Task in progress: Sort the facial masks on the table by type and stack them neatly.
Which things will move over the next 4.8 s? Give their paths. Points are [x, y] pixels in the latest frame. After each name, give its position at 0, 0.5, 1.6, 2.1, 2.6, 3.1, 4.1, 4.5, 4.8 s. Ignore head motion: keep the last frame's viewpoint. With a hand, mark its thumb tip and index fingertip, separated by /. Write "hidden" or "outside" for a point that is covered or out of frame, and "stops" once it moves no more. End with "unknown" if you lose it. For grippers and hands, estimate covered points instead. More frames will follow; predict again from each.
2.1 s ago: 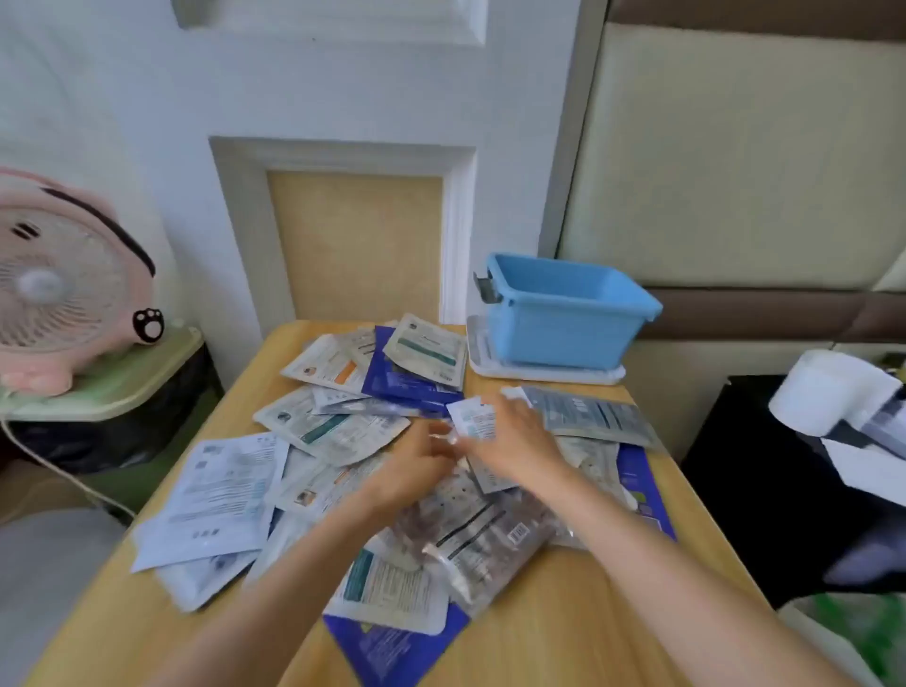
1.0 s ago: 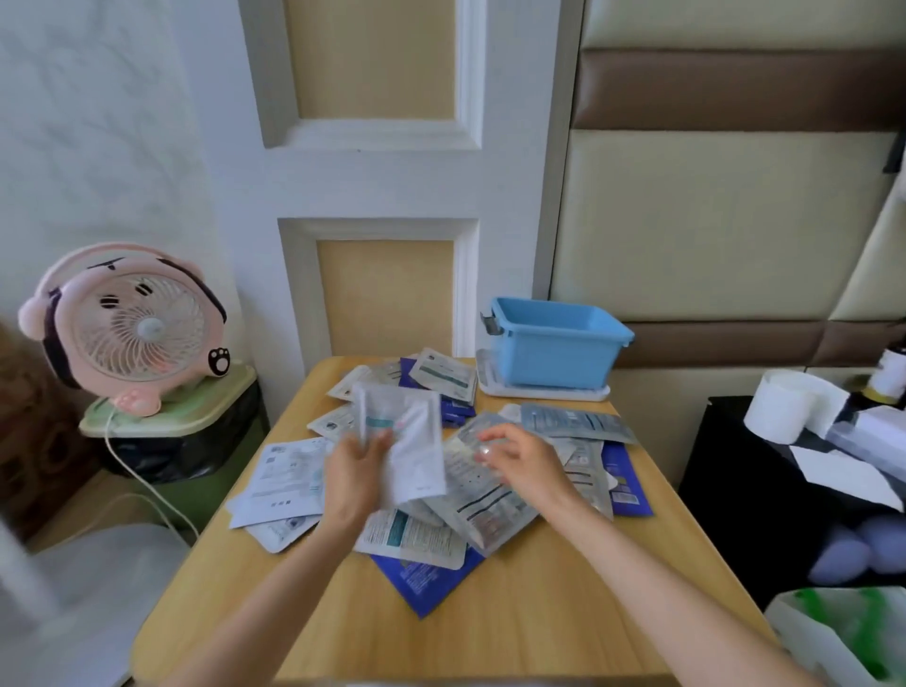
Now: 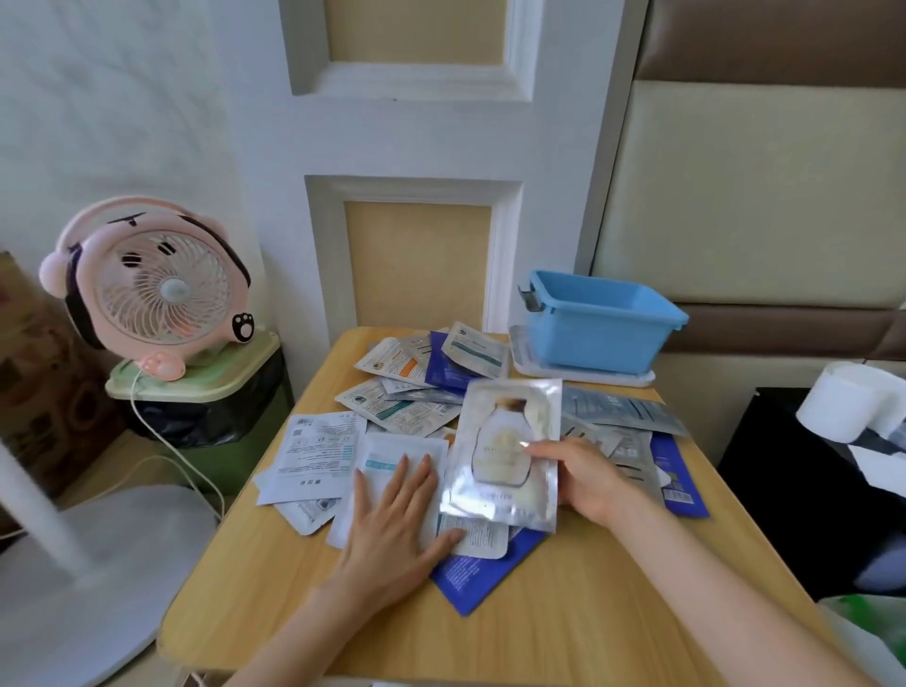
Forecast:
white mask packet with teal label: [389, 486] [394, 489] [377, 583] [334, 598] stops
silver mask packet with bottle picture: [503, 453] [495, 469] [529, 622] [514, 624] stops
orange illustrated mask packet: [480, 464] [480, 464] [480, 464] [480, 464] [456, 421] [442, 411] [597, 595] [604, 578] [609, 584]
dark blue mask packet: [484, 567] [482, 534] [502, 493] stops
left hand: [464, 527]/[439, 462] [474, 520]/[447, 460] [486, 609]/[486, 530] [472, 579]/[471, 560] [487, 564]/[481, 507] [478, 604]/[470, 554] [453, 619]/[457, 524] [458, 626]/[460, 530] [464, 610]/[457, 510]
right hand: [522, 456]/[513, 443] [512, 465]/[504, 455] [548, 502]/[560, 445] [493, 449]/[496, 399] [504, 401]/[506, 423] [484, 419]/[472, 413] [570, 535]/[578, 482] [555, 575]/[542, 503] [472, 485]/[481, 424]

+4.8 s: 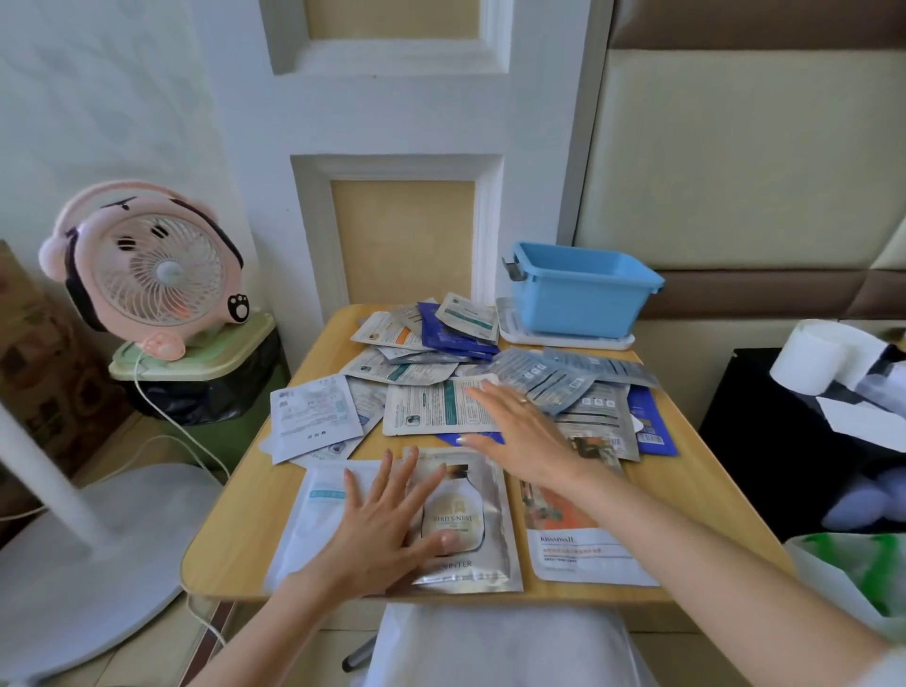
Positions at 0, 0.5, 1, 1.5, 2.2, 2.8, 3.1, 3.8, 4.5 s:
green illustrated mask packet: [439, 407] [437, 360] [457, 422] [339, 390] [594, 507] stops
silver mask packet with bottle picture: [541, 380] [541, 380] [541, 380] [541, 380] [526, 370] [573, 301] [524, 344] [459, 501] [469, 491]
silver mask packet with bottle picture: [603, 368] [603, 368] [603, 368] [603, 368] [603, 368] [603, 368] [603, 368] [582, 361] [593, 310]
left hand: [452, 534]/[446, 458] [373, 397]/[361, 372] [435, 421]/[429, 411] [323, 396]/[333, 415] [616, 525]/[597, 461] [539, 482]/[500, 422] [508, 407]/[478, 398] [437, 497]/[420, 475] [493, 517]/[485, 467]
right hand: [459, 435]/[467, 382] [467, 365]/[467, 388] [452, 411]/[458, 393] [546, 357]/[535, 355] [533, 398]/[542, 362] [612, 329]/[597, 330] [565, 363]/[558, 346] [586, 390]/[604, 342] [610, 324]/[603, 335]

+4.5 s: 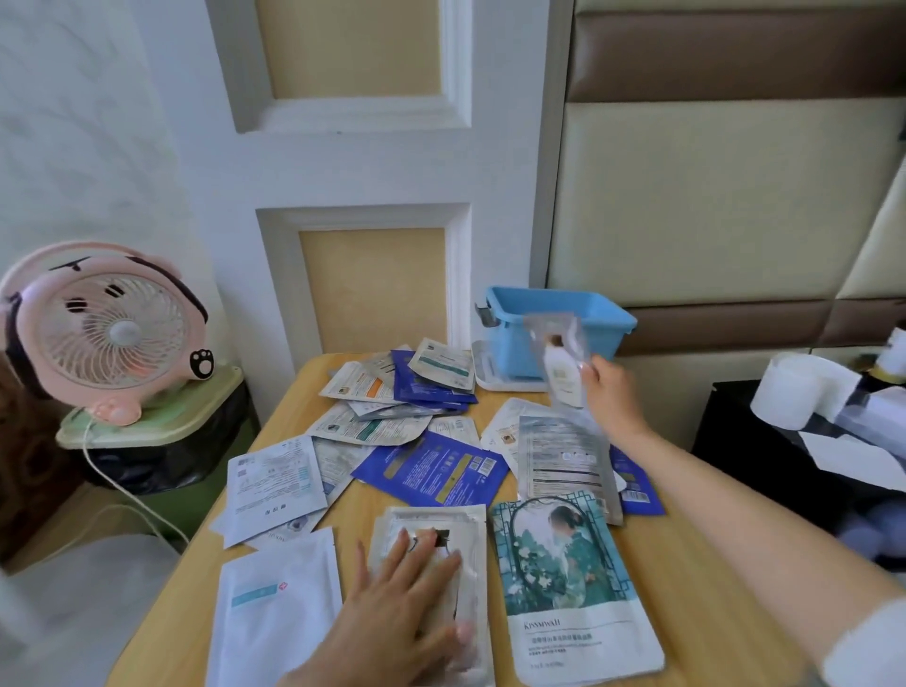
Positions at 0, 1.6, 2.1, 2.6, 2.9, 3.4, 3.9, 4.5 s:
silver mask packet with bottle picture: [562, 365] [436, 605] [425, 623] [425, 623] [425, 623] hidden hidden hidden
silver mask packet with bottle picture: [566, 462] [567, 458] [621, 361] [496, 432] [444, 516] [426, 573] [425, 584] [416, 582]
orange illustrated mask packet: hidden hidden [563, 461] [563, 461] [563, 461] [551, 452] [529, 354] [553, 447]
left hand: [467, 603]/[459, 540] [481, 616]/[486, 541] [480, 513]/[478, 485] [466, 460]/[458, 461] [424, 518]/[394, 446] [392, 561]/[403, 518] [470, 622]/[478, 536] [445, 423]/[435, 405]
right hand: [584, 373]/[578, 384] [579, 439]/[602, 405] [597, 378]/[584, 373] [556, 357]/[511, 378] [489, 442]/[474, 417] [562, 461]/[596, 435] [562, 330]/[558, 347] [531, 406]/[514, 378]

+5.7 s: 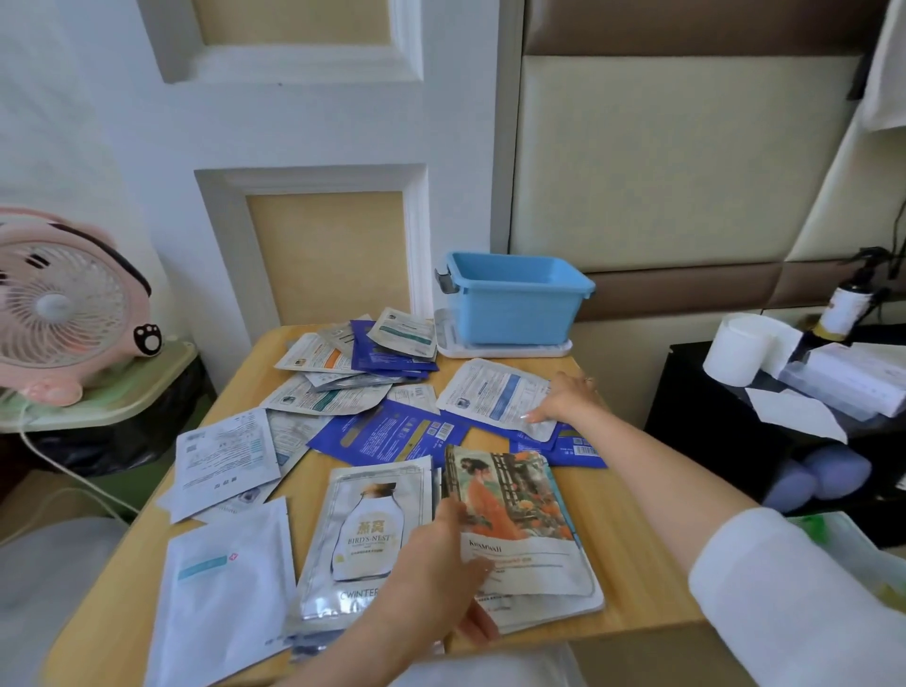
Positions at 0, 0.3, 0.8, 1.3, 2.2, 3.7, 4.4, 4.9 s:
orange illustrated mask packet: [517, 521] [519, 535] [511, 561] [511, 561] [511, 561] hidden hidden hidden
blue illustrated mask packet: [498, 397] [499, 394] [470, 276] [381, 392] [493, 502] [528, 551] hidden hidden
orange illustrated mask packet: hidden hidden [494, 394] [496, 392] [499, 389] [481, 436] [493, 520] [493, 520]
white mask packet with teal label: [224, 462] [224, 462] [224, 462] [224, 462] [224, 462] [224, 462] [223, 452] [228, 424]
left hand: [480, 554]/[471, 516] [506, 552]/[482, 508] [498, 448]/[506, 451] [398, 404]/[390, 389] [482, 494]/[469, 468] [451, 420]/[453, 403] [277, 469]/[224, 428] [221, 449]/[230, 429]
right hand: [523, 416]/[559, 382] [537, 404]/[555, 367] [510, 315]/[507, 328] [474, 412]/[456, 404] [533, 407]/[535, 411] [517, 355]/[501, 363] [338, 408]/[328, 414] [301, 454]/[290, 399]

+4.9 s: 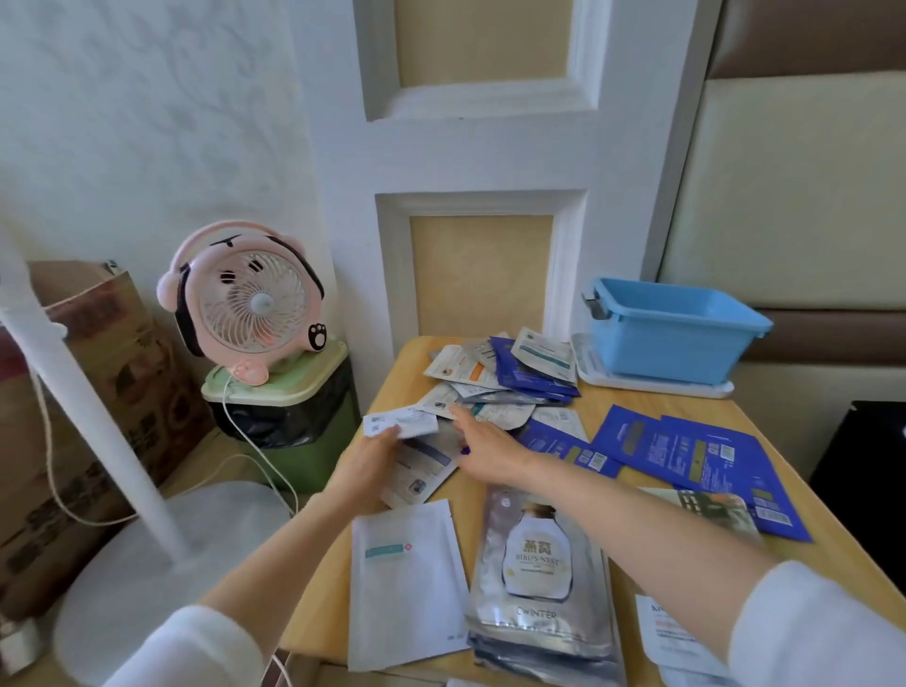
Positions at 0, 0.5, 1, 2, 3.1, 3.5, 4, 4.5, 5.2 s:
white mask packet with teal label: [401, 422] [359, 413] [396, 603] [403, 556] stops
blue illustrated mask packet: [422, 465] [414, 466] [399, 438] [420, 370] [698, 565] [698, 565] [698, 565] [698, 565] hidden
green illustrated mask packet: [474, 405] [474, 405] [474, 405] [474, 405] [474, 405] [492, 373] [497, 381] [703, 533] [701, 571]
left hand: [391, 444]/[396, 427] [317, 377]/[326, 376] [407, 535]/[389, 531] [413, 529]/[413, 484] [594, 471]/[561, 441] [462, 406]/[424, 396] [475, 376]/[474, 363] [675, 515]/[663, 500] [543, 426]/[520, 405]
right hand: [459, 461]/[449, 406] [410, 499]/[410, 432] [393, 488]/[416, 440] [471, 346]/[469, 327] [519, 439]/[508, 410] [543, 363]/[537, 367] [585, 405]/[577, 416] [714, 433]/[704, 434] [722, 464]/[711, 454]

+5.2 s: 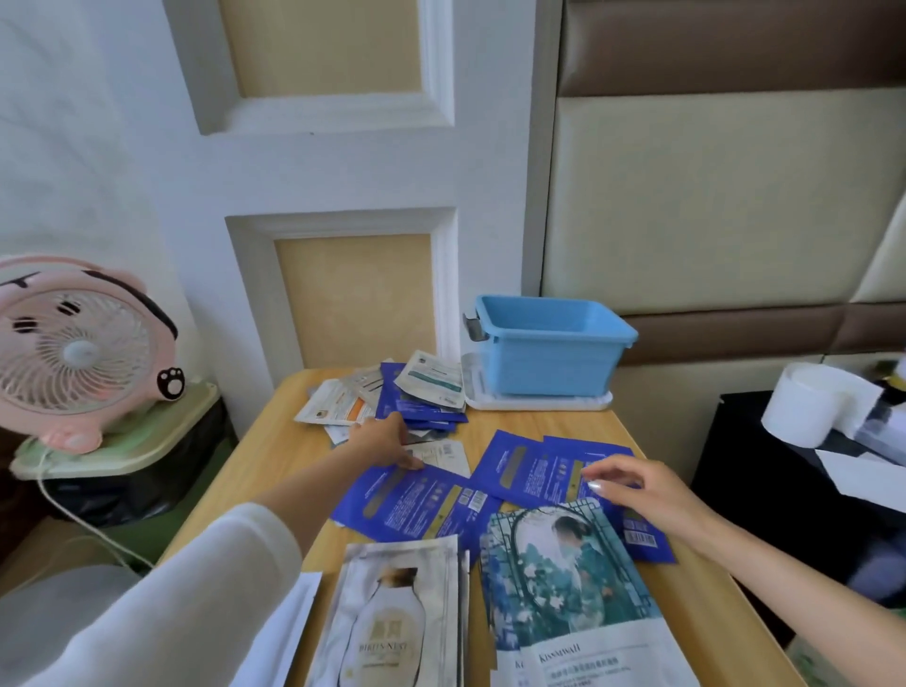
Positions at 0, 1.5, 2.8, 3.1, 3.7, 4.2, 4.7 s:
blue illustrated mask packet: [432, 456] [553, 469] [587, 627] [587, 627] [587, 627] hidden hidden
green illustrated mask packet: [354, 432] [409, 430] [517, 451] [557, 483] [568, 492] [571, 595] [574, 612]
left hand: [424, 463]/[402, 441] [409, 428]/[422, 424] [451, 378]/[455, 385] [506, 433]/[496, 430] [545, 504]/[542, 497] [560, 621]/[500, 602] [425, 409]/[418, 410]
right hand: [591, 489]/[581, 480] [567, 433]/[553, 422] [561, 465]/[539, 430] [596, 520]/[572, 484] [611, 467]/[591, 437] [594, 562]/[615, 528] [550, 455]/[551, 447]

